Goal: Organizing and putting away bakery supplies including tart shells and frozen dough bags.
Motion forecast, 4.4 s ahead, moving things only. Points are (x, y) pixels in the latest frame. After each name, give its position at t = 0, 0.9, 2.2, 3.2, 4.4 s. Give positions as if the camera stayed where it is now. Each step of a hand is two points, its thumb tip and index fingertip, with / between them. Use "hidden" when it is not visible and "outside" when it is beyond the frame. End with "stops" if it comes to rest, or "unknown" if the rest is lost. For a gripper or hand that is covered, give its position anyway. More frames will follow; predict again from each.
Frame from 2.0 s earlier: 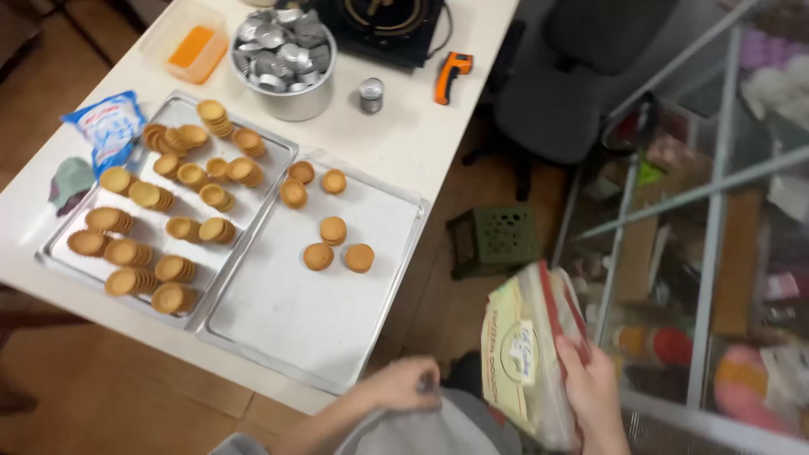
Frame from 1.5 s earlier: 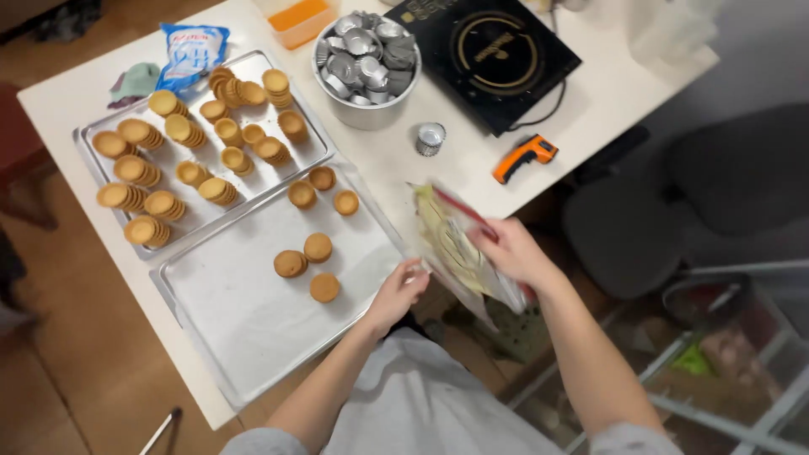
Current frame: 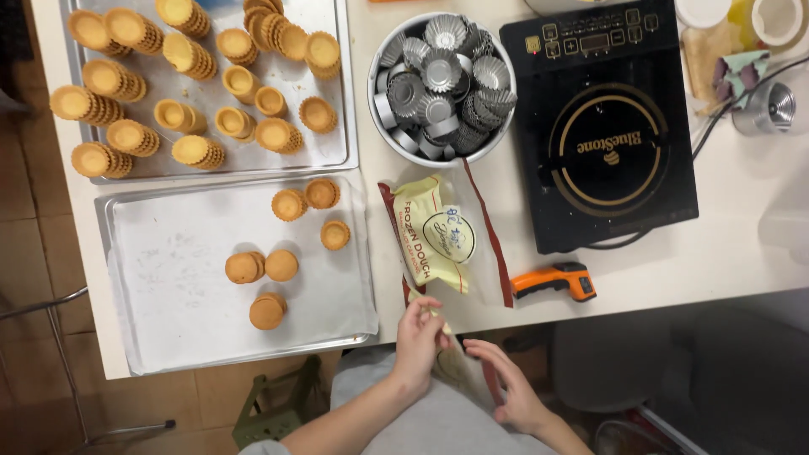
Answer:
frozen dough zip bag with white cookie label: (458, 364) (402, 326) (440, 323) (334, 341) (352, 338)
left hand: (442, 320)/(441, 305) (342, 343)/(368, 307) (394, 319)/(393, 319) (268, 344)/(273, 344) (304, 368)/(301, 375)
right hand: (483, 394)/(467, 349) (473, 327)/(458, 329) (419, 312)/(415, 310) (379, 330)/(382, 332) (375, 322)/(400, 318)

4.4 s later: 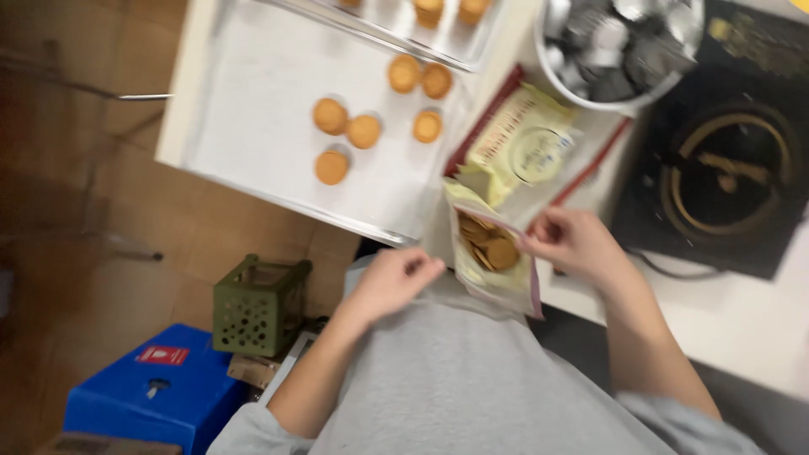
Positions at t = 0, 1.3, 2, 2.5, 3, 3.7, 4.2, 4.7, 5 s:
frozen dough zip bag with white cookie label: (493, 253) (476, 256) (484, 232) (484, 223) (502, 249) (510, 218) (510, 218) (509, 239) (526, 235)
stack of flat round cookies: (331, 166) (423, 266) (495, 236) (467, 223) hidden hidden hidden hidden hidden
stack of flat round cookies: (331, 116) (331, 116) (331, 116) (331, 116) (351, 122) (370, 156) (511, 259) (520, 262) (501, 228)
left hand: (440, 268)/(426, 276) (419, 290)/(423, 244) (457, 225)/(452, 203) (453, 220)/(453, 196) (346, 158)/(351, 92) (382, 179)/(377, 139) (499, 306)/(524, 225) (496, 220)/(487, 216) (504, 209)/(496, 206)
right hand: (518, 244)/(543, 246) (407, 285)/(412, 251) (487, 255)/(500, 215) (460, 227)/(458, 198) (529, 279)/(530, 249) (458, 276)/(449, 235) (504, 266)/(492, 238) (504, 277)/(514, 246) (508, 240)/(510, 225)

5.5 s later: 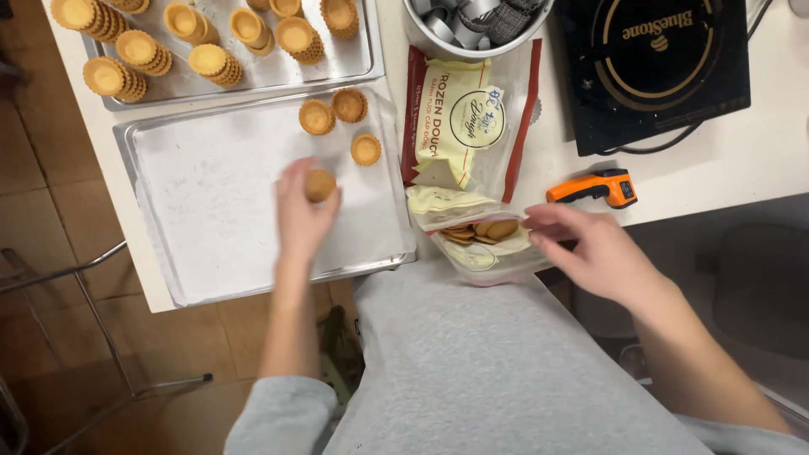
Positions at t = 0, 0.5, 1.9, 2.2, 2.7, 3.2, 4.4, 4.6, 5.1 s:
frozen dough zip bag with white cookie label: (478, 235) (478, 235) (454, 229) (493, 230) (485, 237) (474, 232) (500, 224) (484, 233) (504, 231)
stack of flat round cookies: (319, 186) (328, 179) (478, 266) (463, 234) hidden hidden hidden hidden hidden
left hand: (339, 192)/(315, 159) (332, 193)/(326, 148) (425, 249)/(432, 218) (452, 213)/(444, 213) (438, 209)/(433, 209) (419, 237)/(420, 227) (455, 225)/(449, 206) (533, 233)/(537, 221) (513, 240)/(518, 224)
right hand: (537, 242)/(528, 215) (532, 225)/(530, 204) (480, 286)/(472, 244) (472, 250)/(469, 220) (533, 265)/(541, 235) (540, 252)/(546, 239) (561, 228)/(562, 221) (553, 233)/(550, 224) (563, 231)/(563, 219)

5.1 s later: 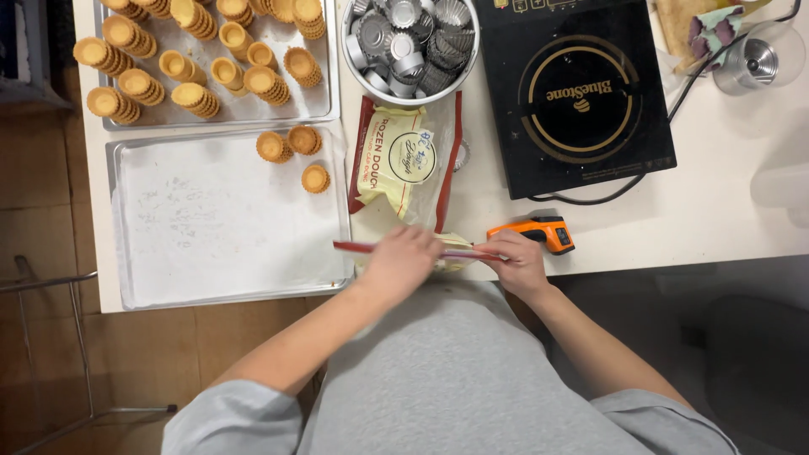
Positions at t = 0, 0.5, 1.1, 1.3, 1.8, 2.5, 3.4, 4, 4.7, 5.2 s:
frozen dough zip bag with white cookie label: (423, 253) (421, 253) (431, 245) (426, 245) (394, 244) (389, 246) (427, 243) (440, 238) (424, 243) (415, 288)
left hand: (423, 260)/(430, 246) (437, 264)/(440, 257) (401, 257)/(410, 246) (405, 255)/(407, 243) (371, 242)/(371, 239) (373, 251)/(373, 247) (397, 254)/(406, 241) (410, 245)/(415, 237) (401, 245)/(404, 237) (393, 283)/(398, 281)
right hand: (477, 258)/(475, 247) (474, 258)/(473, 249) (475, 253)/(475, 247) (467, 259)/(464, 250) (399, 255)/(408, 246) (394, 253)/(402, 247) (445, 246)/(449, 237) (459, 248)/(460, 240) (439, 251)/(441, 229) (434, 286)/(456, 275)

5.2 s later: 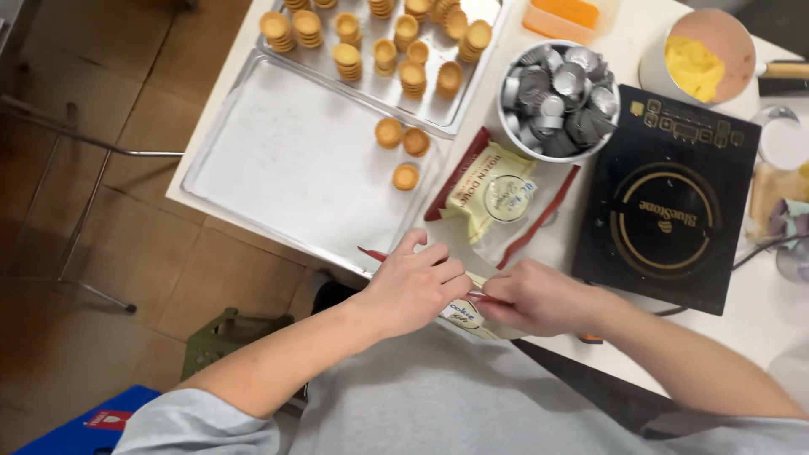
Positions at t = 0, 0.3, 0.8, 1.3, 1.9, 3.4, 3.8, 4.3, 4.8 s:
frozen dough zip bag with white cookie label: (465, 303) (344, 313) (110, 310) (41, 116) outside outside (363, 2) outside outside
left hand: (448, 290)/(454, 290) (263, 285)/(274, 286) (65, 295)/(41, 243) outside outside outside outside outside outside
right hand: (482, 308)/(505, 307) (395, 333)/(423, 324) (150, 313)/(177, 310) (123, 107)/(127, 103) outside outside (378, 12)/(372, 17) unknown

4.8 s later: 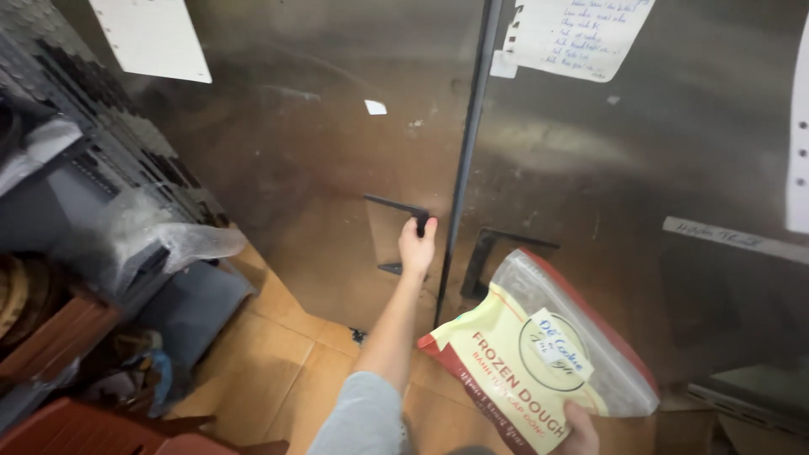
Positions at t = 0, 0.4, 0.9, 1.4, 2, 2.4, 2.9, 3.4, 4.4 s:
frozen dough zip bag with white cookie label: (537, 354) (552, 358) (564, 377) (576, 397) (559, 378) (574, 413) (457, 390) (439, 341) outside
left hand: (433, 217)/(427, 219) (415, 249)/(410, 248) (408, 161)/(404, 169) (416, 198)/(413, 201) (430, 187)/(425, 192) (412, 240)/(410, 240) (390, 343)/(411, 327) (397, 350)/(423, 319) outside
right hand: (568, 400)/(541, 361) (589, 388)/(559, 359) unknown

